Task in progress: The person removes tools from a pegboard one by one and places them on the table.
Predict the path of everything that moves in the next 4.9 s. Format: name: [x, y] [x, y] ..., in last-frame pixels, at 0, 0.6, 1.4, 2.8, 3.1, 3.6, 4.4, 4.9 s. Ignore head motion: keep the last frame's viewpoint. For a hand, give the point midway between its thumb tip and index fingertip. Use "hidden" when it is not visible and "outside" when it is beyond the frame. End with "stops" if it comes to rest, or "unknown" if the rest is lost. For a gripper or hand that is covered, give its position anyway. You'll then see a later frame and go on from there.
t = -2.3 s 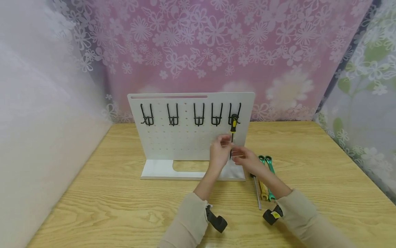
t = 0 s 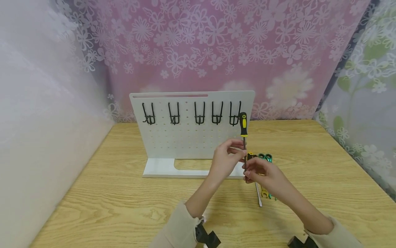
small black and yellow screwdriver: [244, 141] [261, 140] [278, 146] [279, 160] [280, 161] [280, 166] [279, 168] [280, 169]
left hand: [250, 148] [266, 147] [283, 149] [285, 165] [287, 169] [287, 174] stops
right hand: [248, 171] [263, 169] [284, 166] [288, 176] [289, 177] [290, 181] stops

